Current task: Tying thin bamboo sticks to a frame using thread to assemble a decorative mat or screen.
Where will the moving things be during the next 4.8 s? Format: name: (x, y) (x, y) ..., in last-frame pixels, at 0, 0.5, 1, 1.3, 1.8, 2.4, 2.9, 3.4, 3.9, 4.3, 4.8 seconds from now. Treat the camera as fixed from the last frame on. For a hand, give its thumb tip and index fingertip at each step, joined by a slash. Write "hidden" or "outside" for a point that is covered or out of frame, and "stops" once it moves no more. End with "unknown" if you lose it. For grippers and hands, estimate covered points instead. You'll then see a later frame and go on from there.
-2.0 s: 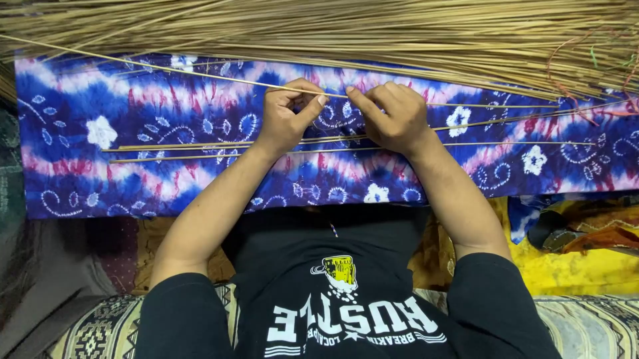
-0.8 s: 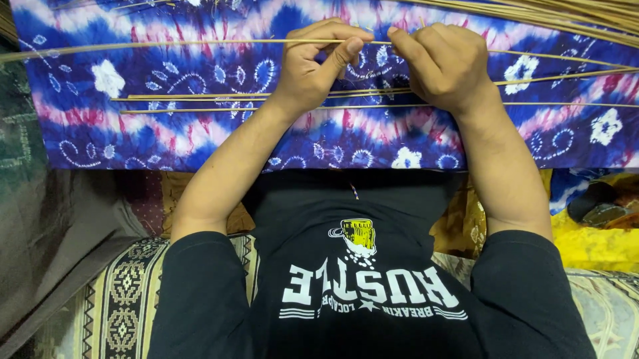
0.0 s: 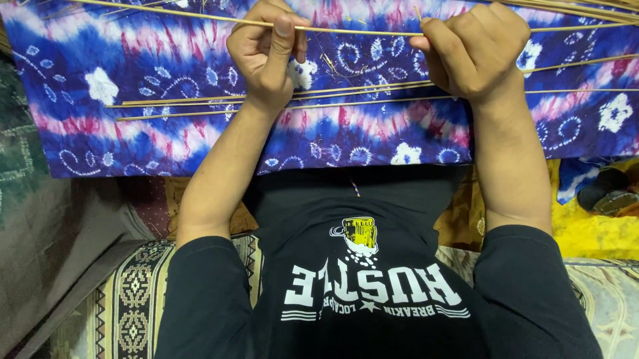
thin bamboo stick: (349, 31) (366, 33) (369, 14) (366, 26) (366, 30) (366, 35) (366, 35) (366, 34) (365, 32) (366, 28) (368, 27)
left hand: (286, 20)/(306, 29) (326, 36)/(331, 34) (338, 28)/(341, 7) (335, 30)/(335, 28) (339, 32)/(341, 38) (340, 39)/(339, 47) (335, 40)/(340, 43) (340, 33)/(347, 44) (337, 34)/(348, 40) (341, 29)/(349, 32) (342, 27)/(348, 34)
right hand: (416, 41)/(429, 24) (412, 33)/(419, 21) (435, 9)/(432, 8) (419, 16)/(420, 15) (422, 22)/(426, 19) (416, 32)/(437, 28) (418, 33)/(439, 29) (413, 31)/(440, 20) (410, 25)/(434, 15) (413, 22)/(434, 13) (415, 22)/(434, 9)

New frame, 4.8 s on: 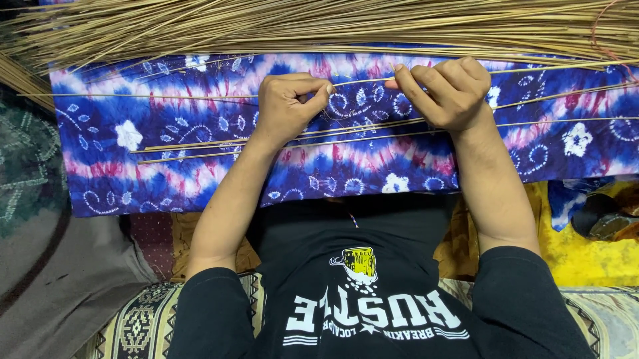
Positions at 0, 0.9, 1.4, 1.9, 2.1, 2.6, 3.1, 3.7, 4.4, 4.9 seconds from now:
thin bamboo stick: (349, 83) (349, 83) (348, 83) (348, 84) (348, 83) (351, 79) (348, 80) (346, 81) (344, 101) (348, 103)
left hand: (329, 84)/(334, 89) (327, 84)/(335, 88) (327, 83)/(335, 87) (327, 85)/(333, 94) (322, 83)/(332, 87) (328, 84)/(329, 82) (314, 84)/(328, 79) (316, 82)/(327, 81) (336, 102)/(344, 99) (338, 104)/(345, 102)
right hand: (385, 78)/(399, 68) (385, 76)/(400, 69) (387, 76)/(397, 68) (385, 79)/(396, 69) (386, 78)/(396, 69) (398, 65)/(398, 68) (392, 74)/(387, 75) (390, 79)/(390, 75) (374, 103)/(359, 103) (375, 105)/(362, 106)

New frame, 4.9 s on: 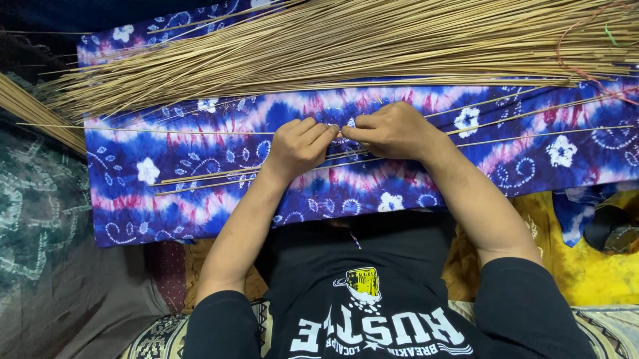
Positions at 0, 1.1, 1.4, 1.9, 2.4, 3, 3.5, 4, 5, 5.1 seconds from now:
thin bamboo stick: (336, 132) (336, 132) (336, 132) (335, 130) (336, 130) (337, 114) stops
left hand: (327, 133)/(334, 131) (330, 133)/(333, 133) (331, 132)/(334, 134) (330, 129)/(330, 132) (332, 128)/(331, 131) (324, 117)/(317, 118) (328, 116)/(329, 116) (322, 114)/(326, 113) (314, 116)/(324, 120) (314, 115)/(325, 120)
right hand: (360, 131)/(349, 134) (363, 135)/(347, 133) (363, 134)/(345, 133) (361, 132)/(351, 132) (361, 132)/(349, 132) (365, 107)/(361, 103) (372, 111)/(354, 108) (373, 113)/(353, 109) (365, 116)/(353, 115) (365, 116)/(353, 115)

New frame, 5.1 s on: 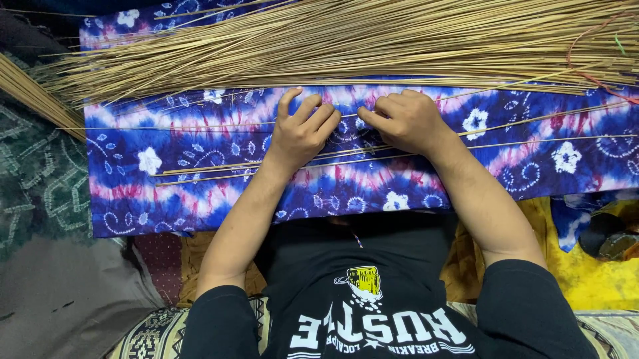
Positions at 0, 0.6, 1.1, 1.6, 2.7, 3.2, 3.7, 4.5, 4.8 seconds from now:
thin bamboo stick: (346, 116) (346, 117) (345, 117) (347, 115) (346, 122) (340, 114) (333, 118) (338, 115) (342, 120)
left hand: (325, 111)/(336, 116) (332, 108)/(336, 111) (335, 105)/(327, 108) (336, 111)/(334, 109) (340, 116)/(338, 117) (329, 126)/(325, 127) (326, 116)/(329, 112) (327, 114)/(331, 113) (336, 117)/(343, 118)
right hand: (375, 114)/(363, 113) (372, 112)/(362, 113) (375, 104)/(368, 112) (376, 105)/(368, 110) (376, 118)/(360, 116) (385, 105)/(378, 105) (372, 119)/(375, 116) (365, 116)/(368, 109) (365, 120)/(362, 113)

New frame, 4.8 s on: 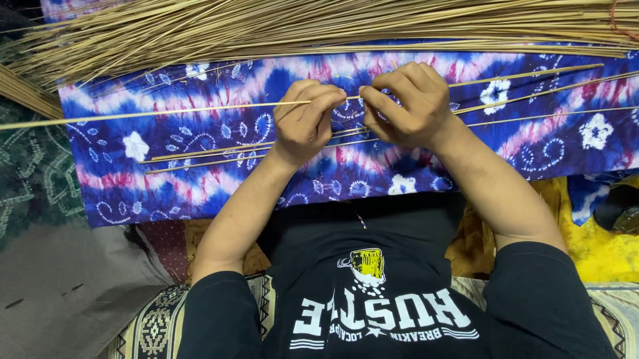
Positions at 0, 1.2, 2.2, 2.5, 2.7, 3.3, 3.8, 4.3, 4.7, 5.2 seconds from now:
left hand: (334, 95)/(343, 95) (336, 98)/(347, 99) (336, 94)/(342, 95) (334, 95)/(337, 92) (330, 95)/(330, 92) (333, 99)/(330, 93) (338, 100)/(339, 94) stops
right hand: (368, 96)/(364, 89) (357, 99)/(363, 98) (367, 88)/(366, 92) (368, 92)/(368, 94) (362, 94)/(373, 86) (370, 90)/(365, 87) (369, 94)/(357, 100) (367, 100)/(352, 100) (369, 101)/(349, 105) (369, 100)/(355, 101)

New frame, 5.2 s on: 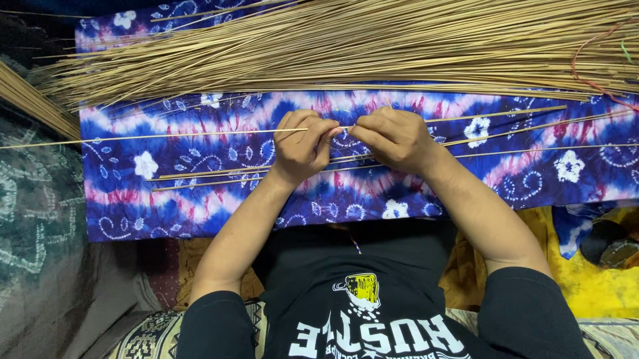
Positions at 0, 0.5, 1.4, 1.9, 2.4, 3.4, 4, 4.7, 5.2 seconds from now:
thin bamboo stick: (335, 128) (336, 127) (336, 126) (338, 117) (344, 109) (347, 100) stops
left hand: (337, 127)/(339, 124) (338, 127)/(340, 124) (338, 126)/(339, 124) (328, 117)/(328, 115) (324, 114)/(324, 112) (314, 110)/(316, 105) (316, 107)/(314, 103) (313, 110)/(311, 101) (312, 113)/(314, 97)
right hand: (365, 131)/(353, 131) (366, 132)/(351, 133) (368, 136)/(352, 132) (388, 118)/(368, 115) (402, 107)/(387, 100) (420, 90)/(402, 86) (417, 96)/(398, 93) stops

